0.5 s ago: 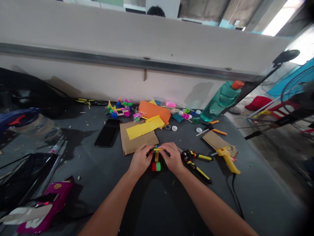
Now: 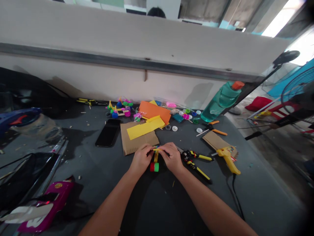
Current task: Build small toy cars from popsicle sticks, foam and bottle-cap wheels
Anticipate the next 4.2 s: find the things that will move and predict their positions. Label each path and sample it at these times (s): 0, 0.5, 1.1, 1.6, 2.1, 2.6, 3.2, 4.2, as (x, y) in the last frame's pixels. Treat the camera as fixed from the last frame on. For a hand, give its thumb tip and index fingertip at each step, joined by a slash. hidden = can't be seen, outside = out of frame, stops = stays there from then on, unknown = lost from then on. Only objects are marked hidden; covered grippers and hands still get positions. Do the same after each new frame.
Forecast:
toy car with bottle-cap wheels: (156, 158) (156, 158) (155, 157) (160, 160) (157, 152) (157, 152) (156, 151) (130, 125)
brown cardboard square: (139, 140) (139, 140) (139, 140) (139, 140) (139, 140) (139, 140) (139, 140) (146, 148)
left hand: (153, 151)/(157, 149) (152, 151)/(157, 147) (151, 151)/(156, 147) (155, 156)/(160, 144) (152, 153)/(154, 145) (153, 155)/(155, 148) (152, 153)/(153, 146) (148, 150)/(149, 154)
right hand: (160, 150)/(157, 149) (160, 151)/(157, 148) (159, 150)/(157, 149) (162, 151)/(159, 151) (159, 154)/(158, 149) (158, 154)/(159, 154) (160, 152)/(159, 147) (133, 128)/(134, 127)

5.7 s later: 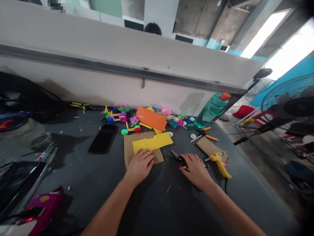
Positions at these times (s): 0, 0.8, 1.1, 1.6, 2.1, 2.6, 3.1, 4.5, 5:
toy car with bottle-cap wheels: (130, 130) (130, 130) (130, 130) (130, 130) (130, 130) (130, 130) (130, 130) (152, 137) (142, 155)
long yellow foam strip: (153, 143) (151, 144) (144, 145) (141, 147) (136, 147) (142, 145) (141, 142) stops
small popsicle stick piece: hidden hidden hidden hidden hidden (163, 134) (150, 152) (137, 148) (125, 151)
left hand: (153, 161)/(156, 156) (149, 158)/(153, 156) (148, 158)/(153, 154) (144, 156)/(148, 156) (140, 154)/(143, 155) (144, 156)/(149, 153) (150, 153)/(151, 152) (138, 149)/(138, 148) (120, 151)/(122, 152)
right hand: (182, 167)/(181, 156) (170, 148)/(169, 142) (169, 151)/(165, 146) (183, 134)/(180, 133) (157, 134)/(157, 136) (164, 137)/(164, 138) (152, 154)/(154, 153) (158, 143)/(159, 138) (150, 160)/(148, 151)

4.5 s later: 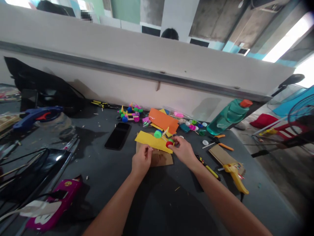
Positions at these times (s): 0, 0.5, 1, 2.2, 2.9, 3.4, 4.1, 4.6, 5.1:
toy car with bottle-cap wheels: (164, 138) (154, 155) (154, 155) (154, 153) stops
small popsicle stick piece: (149, 148) (139, 149) (160, 163) (158, 154) (157, 154) (157, 153) (157, 153) (158, 153) (166, 147)
left hand: (151, 148)/(150, 148) (135, 149)/(136, 150) (158, 164)/(160, 165) (153, 157)/(152, 144) (153, 157)/(153, 146) stops
right hand: (169, 146)/(171, 141) (160, 161)/(160, 152) (160, 167)/(161, 164) (159, 155)/(157, 153) (159, 154)/(157, 154) (160, 154)/(158, 154) (161, 154)/(159, 154) (161, 154)/(159, 151) (167, 150)/(166, 147)

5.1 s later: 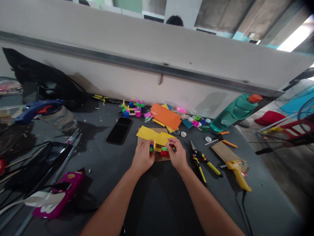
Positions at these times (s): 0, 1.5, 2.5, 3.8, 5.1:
toy car with bottle-cap wheels: (158, 149) (146, 123) stops
long yellow foam strip: (156, 136) (158, 143) (170, 137) stops
small popsicle stick piece: (168, 142) hidden hidden (155, 144) (159, 149)
left hand: (153, 151)/(154, 143) (148, 151)/(153, 144) (149, 150)/(153, 146) (156, 146)/(155, 144) (161, 149)/(160, 150)
right hand: (169, 145)/(168, 142) (166, 143)/(171, 143) (157, 148)/(159, 150) (161, 145)/(160, 142) (161, 144)/(161, 145)

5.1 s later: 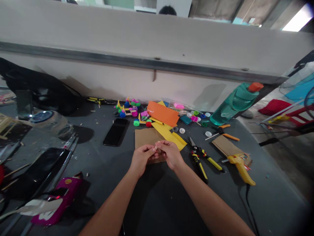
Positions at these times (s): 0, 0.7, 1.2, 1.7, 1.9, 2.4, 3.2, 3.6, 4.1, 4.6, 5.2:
small popsicle stick piece: (156, 148) (155, 148) (157, 147) (165, 151) (166, 153) (161, 153) (158, 156) (157, 154) stops
black and yellow snips: (199, 155) (199, 155) (199, 156) (210, 160) (207, 164) (181, 167) (177, 171) (176, 171) (176, 171) (175, 172) (173, 173)
left hand: (157, 148)/(156, 149) (158, 150)/(159, 152) (159, 150)/(160, 151) (168, 155)/(167, 153) (168, 156)/(167, 154) (163, 156)/(162, 154) (160, 158)/(159, 155) stops
right hand: (157, 143)/(158, 144) (155, 146)/(156, 147) (192, 157)/(199, 146) (206, 163)/(210, 152) (201, 171)/(196, 155) (179, 176)/(178, 158) (181, 183)/(181, 177) (180, 183)/(179, 175) (178, 183)/(177, 173) (179, 185)/(179, 178) (176, 185)/(177, 177)

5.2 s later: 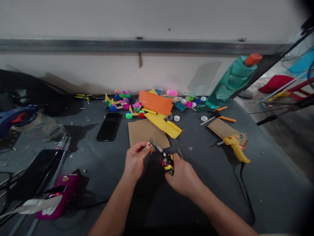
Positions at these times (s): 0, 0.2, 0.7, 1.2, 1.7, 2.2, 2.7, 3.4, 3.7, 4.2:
small popsicle stick piece: (149, 144) (149, 144) (151, 145) (150, 144) (150, 144) (149, 143) (148, 144) (148, 145) (144, 139) (147, 135)
black and yellow snips: (167, 161) (167, 161) (167, 161) (167, 160) (168, 157) (166, 160) (165, 162) (172, 154) (167, 155) (170, 149)
left hand: (152, 147)/(150, 145) (151, 146)/(149, 143) (152, 148)/(151, 145) (153, 146)/(152, 144) (153, 147)/(152, 144) (151, 146)/(150, 144) (151, 146)/(150, 144) (149, 146)/(148, 144) (145, 142)/(143, 140) (149, 136)/(147, 134)
right hand: (171, 171)/(171, 164) (171, 171)/(171, 165) (171, 172)/(172, 164) (170, 171)/(172, 163) (170, 168)/(171, 162) (169, 170)/(170, 163) (169, 172)/(169, 165) (168, 161)/(171, 156) (167, 164)/(171, 151) (167, 158)/(167, 148)

